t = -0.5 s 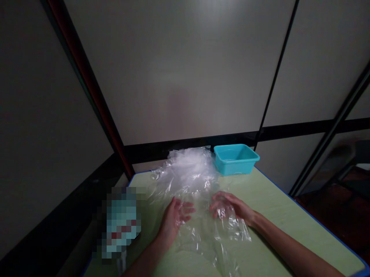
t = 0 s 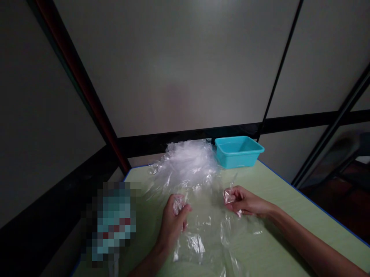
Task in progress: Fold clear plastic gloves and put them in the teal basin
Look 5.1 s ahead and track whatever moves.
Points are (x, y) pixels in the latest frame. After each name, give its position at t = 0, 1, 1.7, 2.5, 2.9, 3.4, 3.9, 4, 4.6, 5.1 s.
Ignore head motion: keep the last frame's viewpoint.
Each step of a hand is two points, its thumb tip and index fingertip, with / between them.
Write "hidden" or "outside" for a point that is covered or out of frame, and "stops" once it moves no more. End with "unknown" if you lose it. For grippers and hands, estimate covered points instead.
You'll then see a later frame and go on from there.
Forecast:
single clear plastic glove: (211, 229) (216, 227) (227, 245) (229, 248) (229, 250) (226, 246) (229, 239) (230, 241) (231, 252) (229, 252)
left hand: (191, 205)/(184, 200) (189, 212)/(193, 201) (209, 240)/(215, 229) (213, 243)/(214, 216) (212, 243)/(214, 217) (212, 243)/(216, 217) (210, 244)/(216, 217) (211, 243)/(217, 217) stops
right hand: (228, 211)/(230, 208) (234, 189)/(231, 189) (221, 216)/(211, 214) (218, 231)/(207, 206) (217, 231)/(207, 206) (217, 233)/(208, 205) stops

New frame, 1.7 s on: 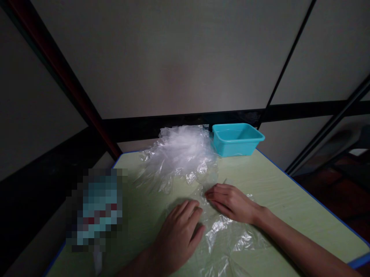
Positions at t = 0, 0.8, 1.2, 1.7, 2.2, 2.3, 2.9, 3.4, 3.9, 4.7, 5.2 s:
left hand: (200, 227)/(206, 217) (203, 230)/(206, 204) (203, 230)/(206, 205) (202, 229)/(208, 205) (200, 230)/(208, 205) (201, 230)/(209, 205) (204, 227)/(209, 204) (202, 228)/(208, 205) (198, 239)/(207, 210) (195, 242)/(206, 211) (195, 243)/(207, 211)
right hand: (213, 204)/(203, 202) (209, 219)/(200, 194) (208, 219)/(200, 194) (208, 220)/(201, 193) (210, 219)/(201, 194) (210, 219)/(201, 194) (210, 219)/(202, 194) (211, 221)/(201, 193) (214, 217)/(205, 185) (223, 183)/(228, 176) (229, 178)/(230, 172)

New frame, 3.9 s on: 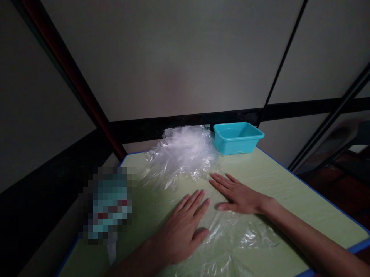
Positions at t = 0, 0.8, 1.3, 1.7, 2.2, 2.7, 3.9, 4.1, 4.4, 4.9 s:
single clear plastic glove: (223, 227) (225, 222) (225, 223) (226, 228) (227, 227) (223, 227) (223, 225) (222, 225) (217, 231) (221, 230)
left hand: (204, 232)/(212, 204) (201, 235)/(211, 205) (202, 236)/(212, 205) (203, 238)/(212, 207) (201, 238)/(210, 205) (192, 242)/(198, 204) (204, 221)/(204, 193) (201, 224)/(199, 195) (203, 224)/(200, 194) (210, 216)/(202, 187)
right hand: (218, 211)/(209, 181) (226, 179)/(231, 173) (231, 174)/(232, 168) (220, 209)/(206, 183) (223, 201)/(214, 176) (225, 198)/(215, 175) (225, 190)/(215, 173) (225, 184)/(218, 168) (232, 232)/(222, 195) (246, 234)/(239, 201)

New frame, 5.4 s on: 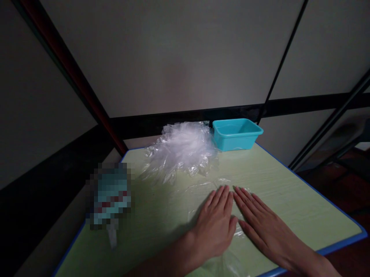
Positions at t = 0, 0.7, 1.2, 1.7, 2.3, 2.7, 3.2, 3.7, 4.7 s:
single clear plastic glove: (218, 221) (214, 223) (210, 223) (212, 221) (211, 221) (211, 221) (212, 222) (211, 220) (209, 225)
left hand: (238, 218)/(234, 195) (195, 220)/(198, 195) (198, 221)/(198, 195) (196, 221)/(198, 194) (196, 222)/(199, 195) stops
right hand: (239, 223)/(233, 195) (240, 225)/(234, 196) (207, 241)/(195, 207) (239, 201)/(237, 173) (217, 200)/(210, 175) (217, 199)/(210, 175) (217, 199)/(210, 175) (226, 188)/(221, 166) (228, 224)/(223, 192)

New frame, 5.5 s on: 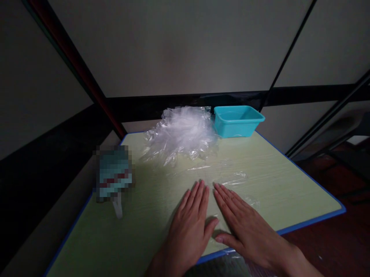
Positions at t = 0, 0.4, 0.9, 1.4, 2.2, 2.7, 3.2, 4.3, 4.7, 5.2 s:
single clear plastic glove: (210, 202) (206, 202) (208, 203) (207, 200) (208, 195) (210, 194) (210, 193) (208, 193) (206, 193) (206, 191)
left hand: (214, 220)/(209, 190) (188, 221)/(186, 190) (176, 236)/(181, 205) (183, 236)/(186, 200) (206, 242)/(205, 210) (223, 250)/(209, 200) (215, 245)/(207, 200) (183, 235)/(183, 200) (178, 234)/(179, 199) (199, 216)/(192, 185)
right hand: (217, 240)/(214, 195) (217, 240)/(213, 195) (241, 271)/(219, 236) (225, 218)/(219, 223) (215, 222)/(204, 195) (212, 225)/(204, 194) (213, 225)/(204, 195) (247, 206)/(248, 179) (241, 196)/(242, 170) (224, 198)/(221, 173)

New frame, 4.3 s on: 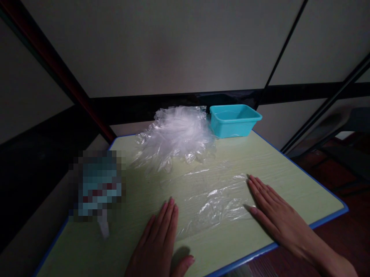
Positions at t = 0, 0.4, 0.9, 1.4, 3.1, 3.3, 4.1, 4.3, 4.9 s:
single clear plastic glove: (208, 199) (205, 199) (205, 197) (209, 197) (214, 209) (214, 210) (215, 210) (216, 209) (214, 207)
left hand: (182, 249)/(181, 210) (176, 248)/(176, 210) (199, 226)/(190, 192) (200, 229)/(189, 195) unknown
right hand: (250, 211)/(249, 182) (243, 201)/(243, 172) (225, 204)/(220, 177) (240, 198)/(238, 172) (230, 181)/(219, 176) (210, 193)/(194, 170) (206, 214)/(189, 176) (209, 212)/(192, 176) (210, 214)/(193, 178)

